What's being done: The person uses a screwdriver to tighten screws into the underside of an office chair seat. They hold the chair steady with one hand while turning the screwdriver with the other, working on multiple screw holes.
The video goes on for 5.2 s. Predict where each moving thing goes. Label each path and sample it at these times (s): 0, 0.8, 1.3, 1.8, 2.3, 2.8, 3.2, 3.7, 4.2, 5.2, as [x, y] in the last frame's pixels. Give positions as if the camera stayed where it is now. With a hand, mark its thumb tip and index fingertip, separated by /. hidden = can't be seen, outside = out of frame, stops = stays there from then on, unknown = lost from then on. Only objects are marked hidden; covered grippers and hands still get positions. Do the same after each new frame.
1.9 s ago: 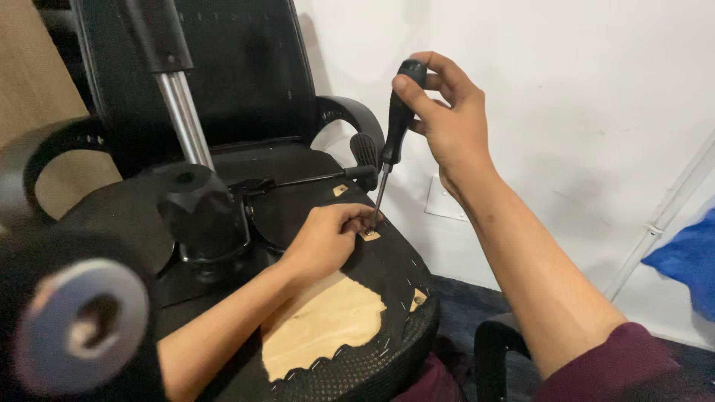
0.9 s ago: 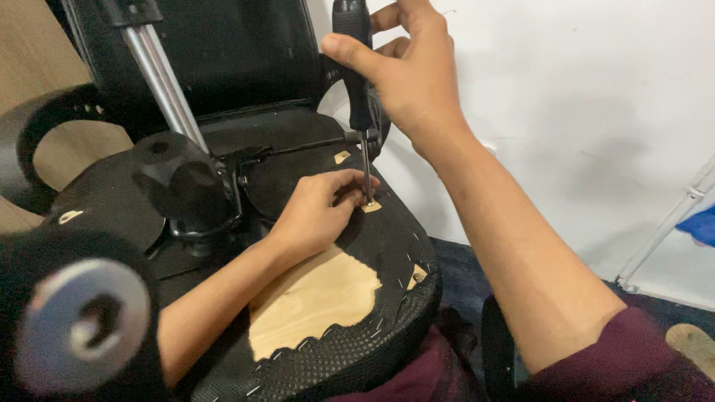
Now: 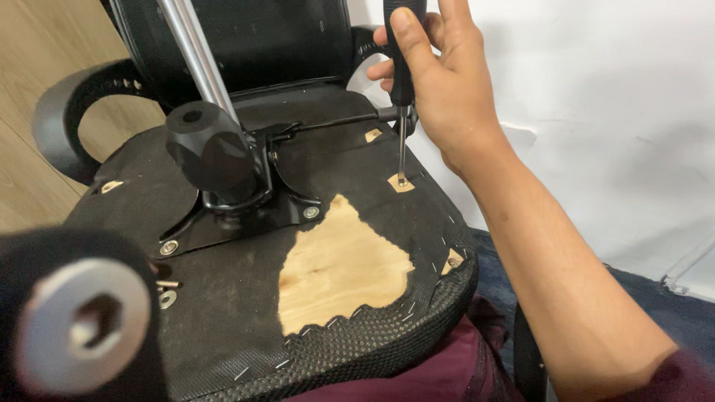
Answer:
black-handled screwdriver: [403, 69] [400, 63] [405, 57] [411, 59] [466, 40] [537, 57] [524, 83] [511, 91] [505, 98] [488, 110]
metal screw: hidden hidden hidden hidden hidden [461, 227] [460, 244] [462, 256] [460, 252] hidden
flat metal washer: [166, 299] [166, 299] [166, 299] [166, 299] [166, 299] [166, 299] [166, 299] [166, 299] [166, 299] [182, 295]
left hand: [120, 258]/[121, 256] [118, 277]/[109, 279] [146, 272]/[136, 274] [200, 210]/[211, 195] [404, 191]/[408, 164] [457, 237]/[455, 187] [454, 252]/[453, 200] [442, 258]/[456, 225] [451, 257]/[453, 215] [172, 307]/[165, 301]
right hand: [398, 12]/outside [388, 25]/outside [379, 4]/outside [382, 17]/outside outside outside outside [510, 1]/outside [502, 10]/outside [491, 32]/outside

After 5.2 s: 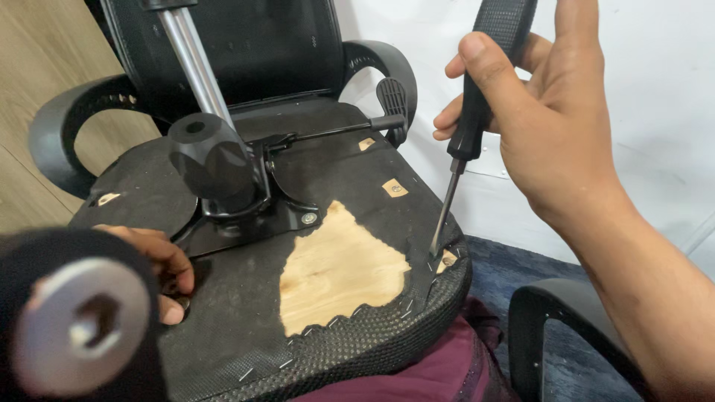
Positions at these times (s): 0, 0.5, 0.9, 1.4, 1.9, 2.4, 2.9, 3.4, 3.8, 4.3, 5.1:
black-handled screwdriver: [471, 117] [472, 120] [483, 114] [520, 89] [521, 81] [530, 87] [524, 87] [528, 83] [527, 81] [496, 98] [485, 108]
metal screw: hidden hidden hidden hidden [397, 198] [436, 226] [444, 235] [447, 251] [450, 255] stops
flat metal washer: [182, 304] [182, 304] [239, 294] [330, 279] [451, 258] stops
left hand: [172, 316]/[165, 311] [180, 320]/[164, 301] [303, 249]/[306, 256] [454, 265]/[441, 245] [405, 201]/[424, 177] [444, 245]/[457, 203] [443, 246]/[453, 211] [443, 260]/[458, 236] [450, 263]/[457, 219] [442, 266]/[440, 206] [443, 267]/[443, 210]
right hand: [471, 47]/outside [473, 45]/outside [493, 40]/outside outside outside outside outside outside outside [524, 16]/outside [501, 35]/outside

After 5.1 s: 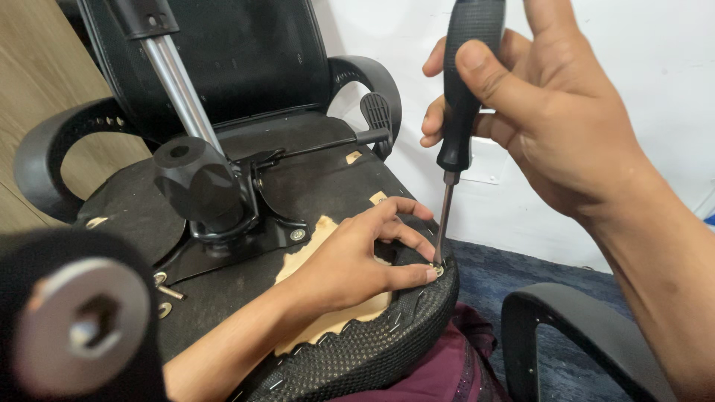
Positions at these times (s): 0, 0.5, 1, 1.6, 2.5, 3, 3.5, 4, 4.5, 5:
black-handled screwdriver: [458, 125] [435, 128] [444, 131] [448, 129] [455, 132] [429, 133] [428, 133] [433, 132] [407, 141] [434, 134]
left hand: [430, 279]/[428, 222] [427, 255]/[432, 223] [436, 253]/[436, 253] [437, 247]/[444, 233] [439, 246]/[434, 242] [450, 254]/[443, 241] [440, 247]/[446, 255] [433, 244]/[445, 240] [432, 224]/[426, 219] [427, 217]/[446, 208]
right hand: [467, 58]/outside [414, 93]/outside [420, 57]/outside [411, 51]/[439, 2] [412, 36]/outside [381, 60]/[408, 17] [403, 51]/[415, 1] [440, 22]/[427, 1] [353, 76]/[377, 26] [417, 33]/outside

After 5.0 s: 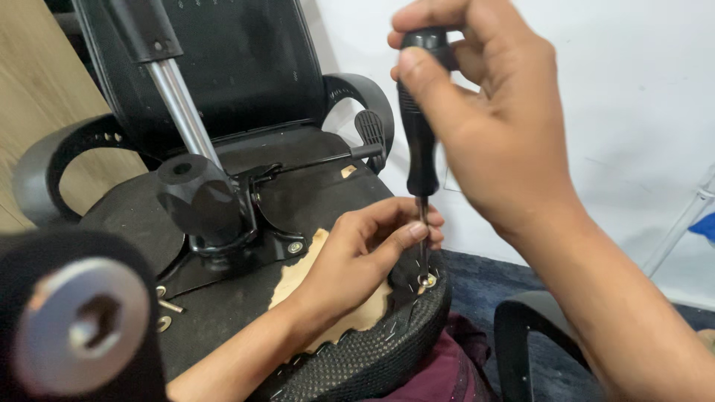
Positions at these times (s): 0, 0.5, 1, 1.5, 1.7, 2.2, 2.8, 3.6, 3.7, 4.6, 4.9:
black-handled screwdriver: [422, 151] [399, 157] [420, 152] [399, 154] [409, 153] [409, 150] [437, 152] [437, 153] [448, 150] [441, 152] [428, 146]
left hand: [420, 227]/[437, 218] [423, 229]/[426, 224] [431, 242]/[424, 238] [425, 249]/[427, 228] [426, 237]/[416, 238] [419, 229]/[437, 235] [426, 237]/[440, 229] [434, 244]/[444, 231] [437, 247]/[450, 232] [437, 259]/[450, 251] [431, 254]/[455, 245]
right hand: [404, 59]/[401, 27] [391, 56]/[367, 38] [372, 72]/[393, 22] [351, 68]/[369, 30] [359, 83]/[398, 37] [394, 93]/[385, 37] [391, 86]/outside [383, 107]/[461, 55] [385, 75]/[468, 24] [398, 52]/[454, 34] [433, 56]/[390, 27]

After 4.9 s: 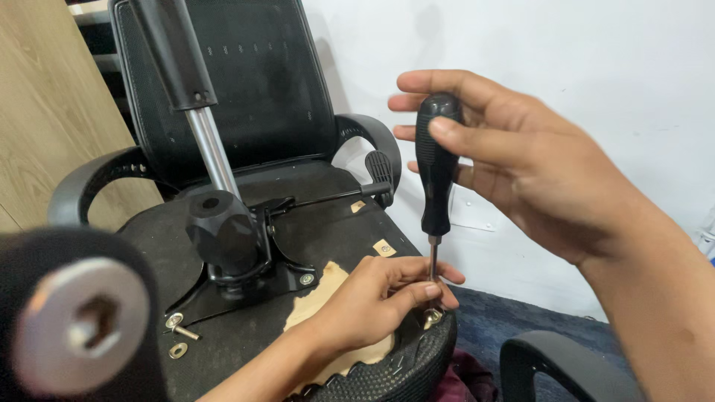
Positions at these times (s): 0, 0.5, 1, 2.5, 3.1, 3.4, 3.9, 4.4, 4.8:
black-handled screwdriver: [437, 195] [474, 200] [472, 204] [437, 192] [426, 197] [433, 194] [426, 197] [405, 210] [447, 195]
left hand: [436, 287]/[458, 279] [436, 296]/[449, 287] [439, 297]/[452, 303] [431, 290]/[449, 287] [429, 288]/[443, 292] [441, 299]/[442, 288] [431, 288]/[438, 287] [437, 293]/[434, 277] [442, 296]/[450, 264]
right hand: [442, 127]/[407, 99] [456, 114]/[490, 111] [526, 141]/[479, 82] [432, 136]/[432, 89] [435, 147]/[414, 88] [413, 155]/[414, 90] [428, 147]/[422, 105] [374, 161]/[368, 120] [417, 136]/[452, 97]

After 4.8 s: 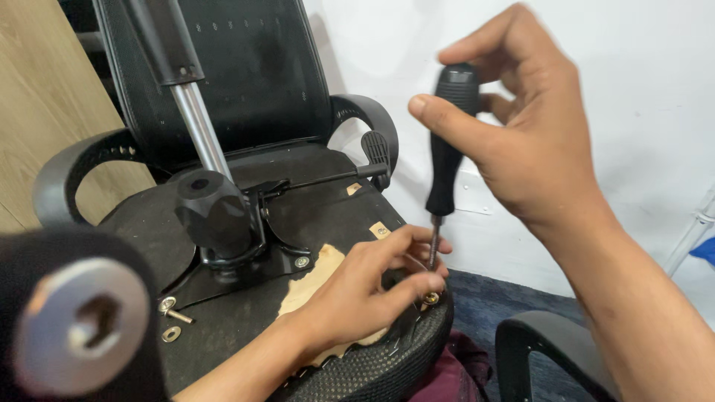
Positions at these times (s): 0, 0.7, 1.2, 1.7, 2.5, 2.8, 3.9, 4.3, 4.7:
black-handled screwdriver: [446, 173] [419, 171] [424, 174] [436, 179] [429, 174] [438, 171] [430, 175] [432, 178] [447, 175]
left hand: [440, 280]/[448, 247] [431, 259]/[447, 265] [429, 268]/[445, 274] [431, 273]/[446, 276] [428, 266]/[439, 279] [430, 274]/[444, 269] [431, 279]/[442, 284] [435, 296]/[438, 286] [433, 293]/[442, 284]
right hand: [414, 109]/[452, 65] [434, 134]/[385, 110] [403, 128]/[388, 67] [379, 126]/[392, 65] [416, 131]/[398, 92] [405, 131]/[421, 76] [413, 138]/[395, 86] [383, 141]/[430, 79] [405, 127]/[423, 58]

